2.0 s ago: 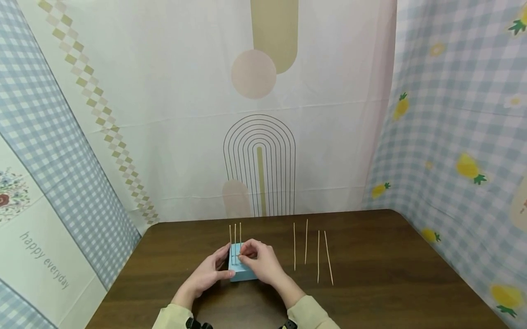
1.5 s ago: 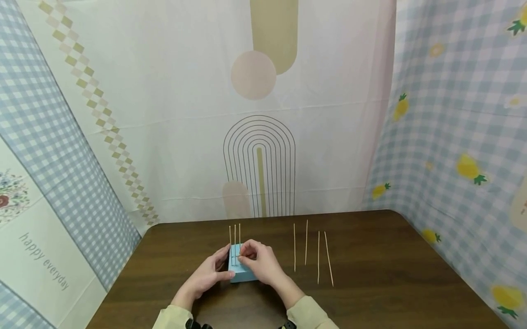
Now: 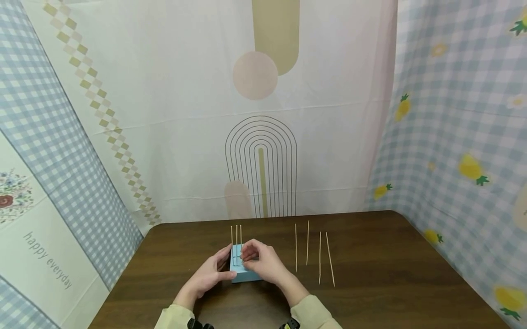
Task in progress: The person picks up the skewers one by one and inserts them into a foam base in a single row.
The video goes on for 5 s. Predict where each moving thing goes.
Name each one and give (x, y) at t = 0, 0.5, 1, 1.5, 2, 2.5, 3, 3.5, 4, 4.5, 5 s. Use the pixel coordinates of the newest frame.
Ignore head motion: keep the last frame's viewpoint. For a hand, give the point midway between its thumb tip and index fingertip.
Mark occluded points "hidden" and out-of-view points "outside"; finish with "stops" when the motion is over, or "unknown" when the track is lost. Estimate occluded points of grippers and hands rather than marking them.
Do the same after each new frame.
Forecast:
right hand: (244, 258) (245, 257) (270, 250) (325, 247) (334, 253) (334, 256) (331, 257) (331, 257) (333, 257) (335, 253) (337, 250)

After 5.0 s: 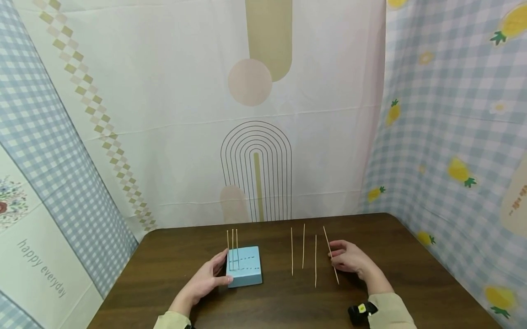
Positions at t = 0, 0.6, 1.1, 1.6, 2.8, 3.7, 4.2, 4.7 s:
bamboo skewer: (331, 255) (330, 245) (328, 240) (327, 237) (266, 234) (248, 239) (245, 241) (245, 241)
right hand: (332, 252) (330, 241) (325, 237) (324, 235) (264, 237) (247, 242) (244, 245) (243, 246)

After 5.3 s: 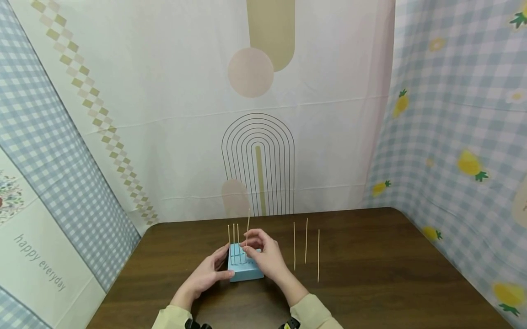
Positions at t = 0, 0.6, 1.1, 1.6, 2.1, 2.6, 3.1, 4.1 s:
right hand: (245, 242) (243, 247) (244, 251) (244, 254) stops

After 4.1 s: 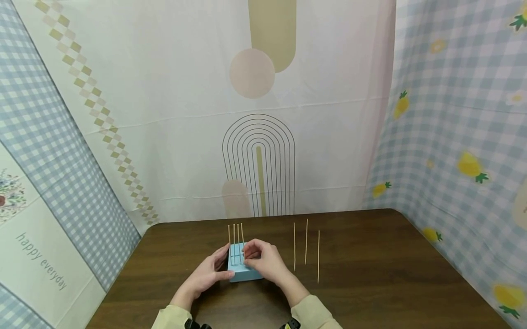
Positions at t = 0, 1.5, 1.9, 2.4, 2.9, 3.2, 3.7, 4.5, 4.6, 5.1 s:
bamboo skewer: (319, 256) (319, 256) (319, 256) (318, 256) (319, 257) (318, 257) (321, 254) (322, 246) (321, 244) (317, 235)
right hand: (245, 257) (314, 244) (320, 246) (319, 251) (320, 252) (321, 251) (322, 247) (318, 235) (318, 234) (314, 227)

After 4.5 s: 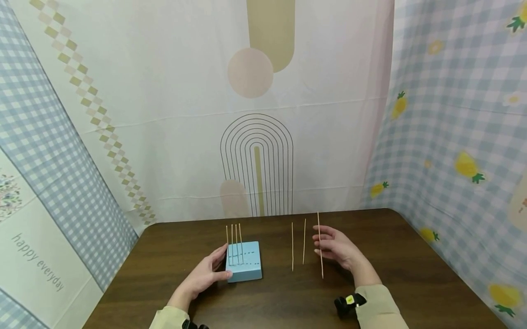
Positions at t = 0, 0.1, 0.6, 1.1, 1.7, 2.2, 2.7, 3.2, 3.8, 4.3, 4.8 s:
bamboo skewer: (320, 246) (319, 244) (316, 235) (313, 230) (306, 227) (298, 225) (294, 224) (285, 223) (271, 224) (256, 227) (250, 234)
right hand: (316, 235) (316, 234) (313, 227) (312, 222) (305, 226) (296, 230) (292, 228) (284, 229) (269, 228) (255, 234) (249, 240)

